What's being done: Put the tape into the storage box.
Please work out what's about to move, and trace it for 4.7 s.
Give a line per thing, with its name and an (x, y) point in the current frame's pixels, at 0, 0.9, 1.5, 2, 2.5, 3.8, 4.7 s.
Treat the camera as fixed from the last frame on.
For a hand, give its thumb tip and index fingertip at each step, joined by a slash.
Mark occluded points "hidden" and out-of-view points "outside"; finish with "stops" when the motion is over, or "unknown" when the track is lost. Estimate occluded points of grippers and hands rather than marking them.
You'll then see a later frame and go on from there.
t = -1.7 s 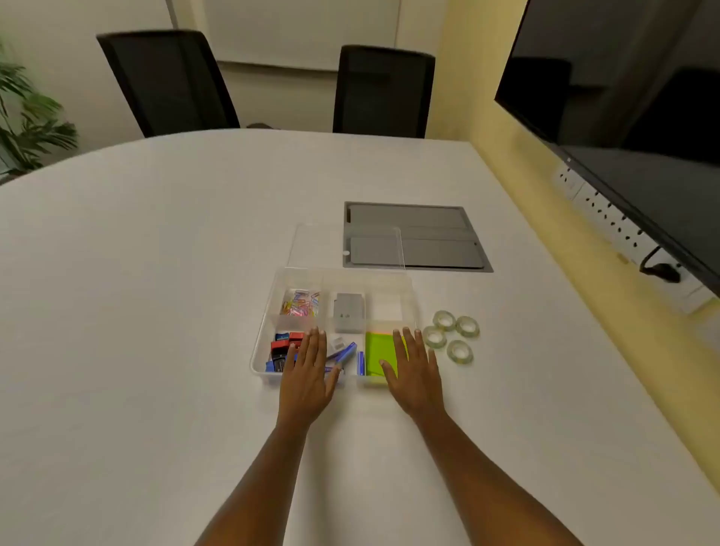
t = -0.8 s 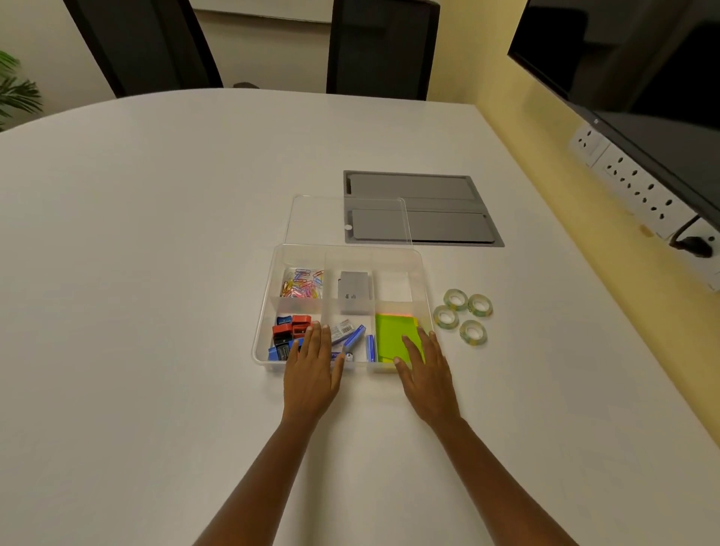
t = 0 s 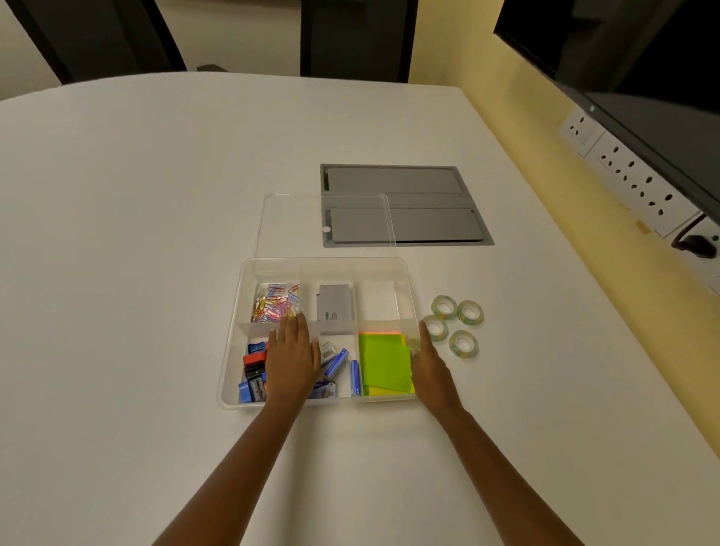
clear tape roll: (464, 344) (462, 343) (385, 332) stops
clear tape roll: (434, 328) (434, 328) (434, 328) (433, 328) (398, 296) hidden hidden
clear tape roll: (444, 306) (444, 306) (444, 306) (444, 306) (444, 306) (386, 304) (386, 307)
clear tape roll: (470, 312) (470, 312) (470, 312) (470, 312) (470, 312) (470, 312) (453, 314)
left hand: (313, 345)/(298, 322) (328, 347)/(302, 329) (325, 352)/(302, 340) (323, 342)/(303, 346) (331, 339)/(305, 317) (327, 329)/(310, 311) (325, 331)/(313, 323)
right hand: (418, 363)/(424, 321) (454, 361)/(463, 349) (381, 330)/(381, 324) (438, 349)/(439, 333) (403, 308)/(405, 299) (393, 316)/(394, 309) (451, 324)/(456, 320)

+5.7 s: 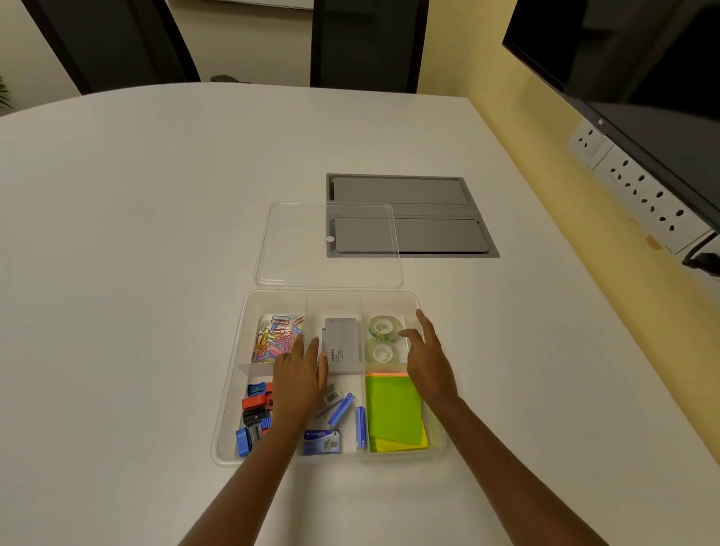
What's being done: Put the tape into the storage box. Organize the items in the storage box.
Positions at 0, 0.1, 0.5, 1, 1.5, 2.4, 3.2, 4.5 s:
clear tape roll: (384, 328) (384, 328) (383, 336) (393, 329) (394, 329) (393, 330) (394, 327) (395, 314)
left hand: (324, 352)/(316, 346) (324, 359)/(316, 355) (298, 353)/(286, 342) (274, 354)/(261, 333) (267, 358)/(259, 338) stops
right hand: (416, 347)/(404, 332) (417, 350)/(404, 335) (404, 373)/(392, 352) (407, 347)/(403, 338) (400, 351)/(396, 329) (396, 339)/(392, 330) (382, 337)/(391, 319) (407, 361)/(407, 334)

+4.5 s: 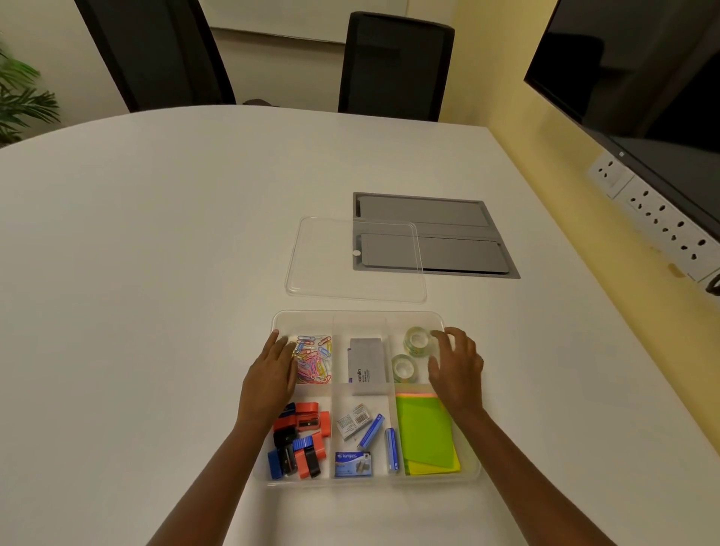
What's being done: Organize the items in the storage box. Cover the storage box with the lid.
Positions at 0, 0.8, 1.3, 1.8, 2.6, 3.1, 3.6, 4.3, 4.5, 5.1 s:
clear plastic lid: (357, 258) (357, 258) (357, 258) (357, 258) (367, 252) (369, 253) (368, 254) (379, 234) (382, 226) (380, 228)
left hand: (296, 360)/(292, 341) (284, 361)/(272, 318) (287, 312)/(279, 295) (272, 258)/(286, 273) (303, 272)/(307, 269) (303, 274)/(304, 276) (301, 276)/(304, 266) (289, 244)/(296, 241) (270, 230)/(284, 223) (271, 256)/(278, 249)
right hand: (432, 372)/(432, 346) (448, 359)/(449, 350) (444, 330)/(444, 329) (435, 290)/(431, 292) (421, 253)/(407, 256) (443, 286)/(440, 280) (443, 277)/(435, 279) (459, 227)/(453, 219) (479, 201)/(472, 205) (502, 178)/(504, 178)

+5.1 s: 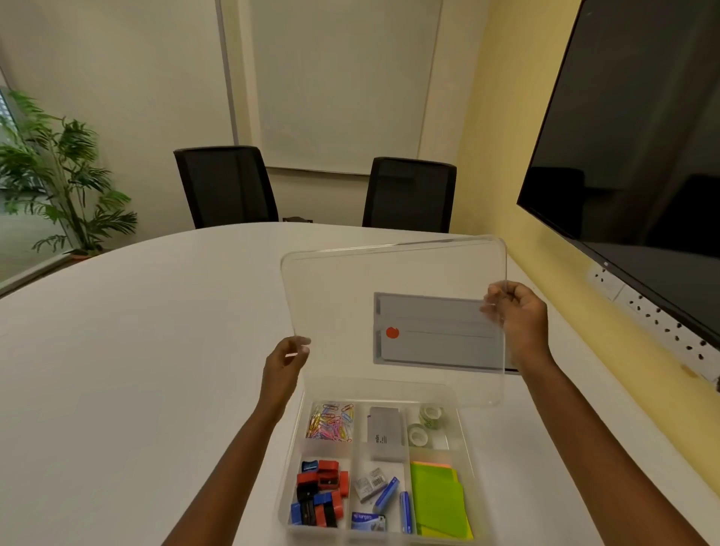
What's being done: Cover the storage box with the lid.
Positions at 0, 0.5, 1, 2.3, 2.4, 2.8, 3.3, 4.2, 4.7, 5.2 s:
clear plastic lid: (396, 324) (377, 340) (374, 393) (381, 430) (381, 426) (381, 406) (382, 410) stops
left hand: (305, 347)/(311, 341) (283, 370)/(288, 359) (287, 412)/(282, 406) (292, 445)/(287, 456) (294, 440)/(289, 451) (298, 422)/(295, 423) (292, 435)/(291, 437) (291, 455)/(290, 454) (295, 453)/(288, 445) (350, 471)/(296, 429)
right hand: (491, 287)/(491, 287) (479, 362)/(478, 355) (467, 435)/(469, 429) (473, 476)/(476, 475) (471, 471)/(474, 471) (468, 450)/(471, 442) (473, 467)/(471, 454) (466, 478)/(474, 473) (470, 479)/(476, 459) (425, 474)/(448, 447)

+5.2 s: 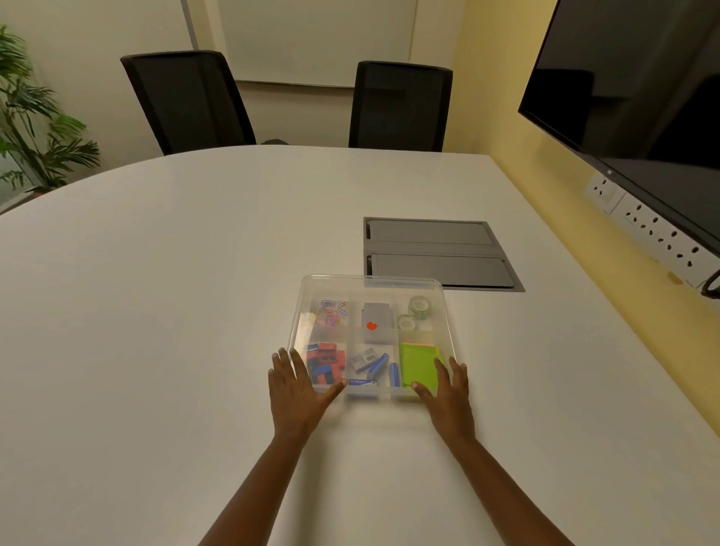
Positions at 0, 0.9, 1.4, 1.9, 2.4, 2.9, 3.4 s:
left hand: (343, 382)/(290, 349) (319, 290)/(304, 284) (313, 285)/(307, 279) (310, 274)/(316, 283) (311, 275)/(315, 285) (322, 296)/(307, 281) (354, 333)/(337, 317)
right hand: (415, 381)/(438, 357) (440, 289)/(439, 295) (434, 284)/(432, 297) (435, 284)/(427, 297) (436, 285)/(427, 296) (417, 306)/(423, 307) (402, 331)/(399, 355)

